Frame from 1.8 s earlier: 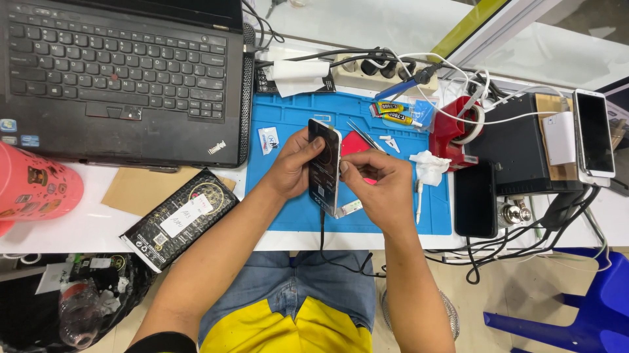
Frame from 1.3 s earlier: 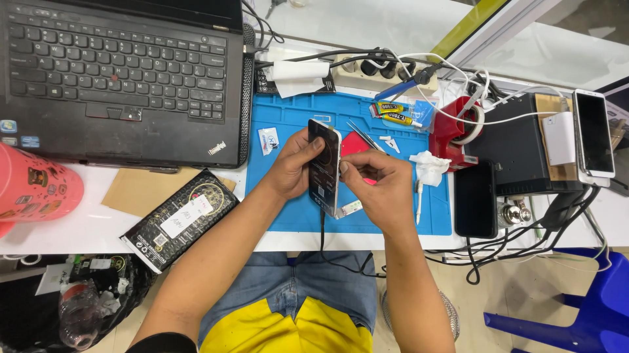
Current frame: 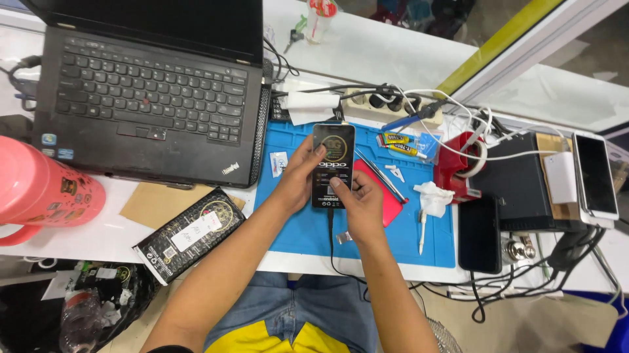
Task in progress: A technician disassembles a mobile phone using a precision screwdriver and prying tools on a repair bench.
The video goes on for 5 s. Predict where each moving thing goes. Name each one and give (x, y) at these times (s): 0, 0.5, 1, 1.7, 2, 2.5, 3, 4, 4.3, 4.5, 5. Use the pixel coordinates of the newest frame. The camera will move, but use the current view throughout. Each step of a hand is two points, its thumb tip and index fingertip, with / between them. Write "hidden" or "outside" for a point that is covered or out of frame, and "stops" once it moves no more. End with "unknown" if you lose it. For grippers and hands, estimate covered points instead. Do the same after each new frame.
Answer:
black smartphone with gold-logo screen film and charging cable: (333, 167) (327, 152) (335, 146) (329, 157) stops
left hand: (324, 145)/(331, 131) (332, 138)/(343, 144) (320, 130)/(349, 138) (314, 138)/(330, 143) (311, 137)/(333, 142) (311, 138)/(335, 143) (310, 139)/(332, 143) (309, 139)/(334, 142) stops
right hand: (330, 179)/(332, 175) (322, 162)/(325, 162) (330, 156)/(335, 161) (323, 165)/(326, 172) (323, 163)/(326, 169) (324, 161)/(326, 164) stops

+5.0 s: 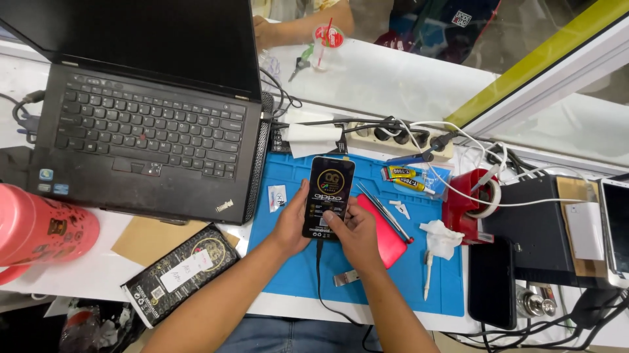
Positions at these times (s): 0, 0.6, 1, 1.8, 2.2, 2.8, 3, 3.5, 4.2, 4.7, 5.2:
black smartphone with gold-logo screen film and charging cable: (328, 198) (328, 197) (329, 197) (328, 186) (326, 186) (321, 181) (322, 183) stops
left hand: (306, 181)/(337, 182) (306, 179)/(338, 180) (326, 190)/(343, 191) (333, 192)/(341, 177) (330, 194)/(334, 169) (324, 189)/(334, 171) (326, 190)/(335, 172) (321, 185)/(335, 170) (322, 184)/(337, 173) stops
right hand: (320, 208)/(321, 209) (321, 210)/(322, 208) (323, 212)/(324, 209) (333, 205)/(327, 201) (334, 208)/(327, 197) (326, 219)/(324, 196) (326, 218)/(325, 198) (326, 215)/(324, 197) (326, 216)/(325, 202) stops

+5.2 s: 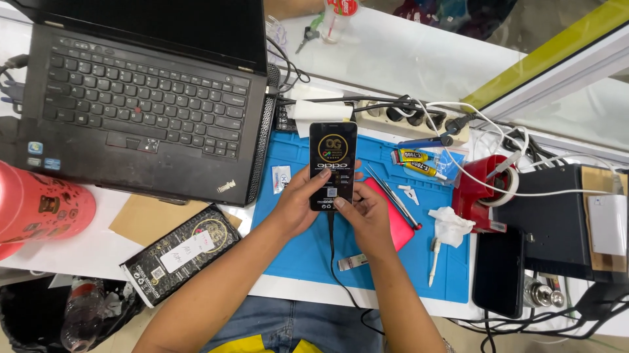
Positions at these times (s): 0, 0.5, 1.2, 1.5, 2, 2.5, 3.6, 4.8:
black smartphone with gold-logo screen film and charging cable: (332, 167) (336, 170) (332, 177) (326, 177) (332, 178) (341, 180) stops
left hand: (331, 168)/(348, 156) (335, 171)/(352, 164) (329, 176)/(334, 156) (328, 169)/(342, 169) (333, 167)/(342, 175) (334, 175)/(349, 171) (320, 162)/(360, 166) (323, 164)/(360, 165)
right hand: (334, 198)/(332, 186) (336, 195)/(335, 191) (338, 199)/(338, 200) (334, 201)/(335, 201) (328, 194)/(331, 205) (329, 193)/(327, 199) (328, 199)/(326, 204) (328, 195)/(328, 210)

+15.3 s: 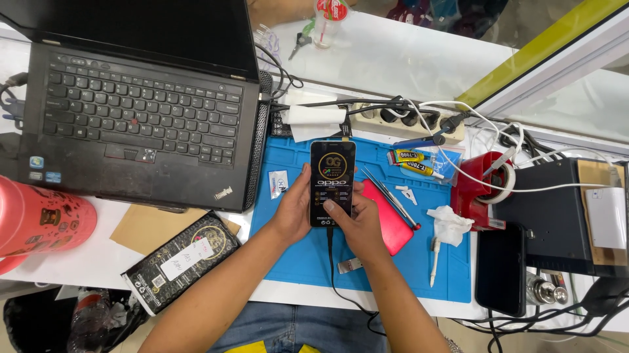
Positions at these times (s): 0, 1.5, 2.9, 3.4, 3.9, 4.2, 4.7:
left hand: (311, 168)/(352, 169) (312, 168)/(353, 168) (328, 173)/(350, 175) (299, 160)/(299, 145) stops

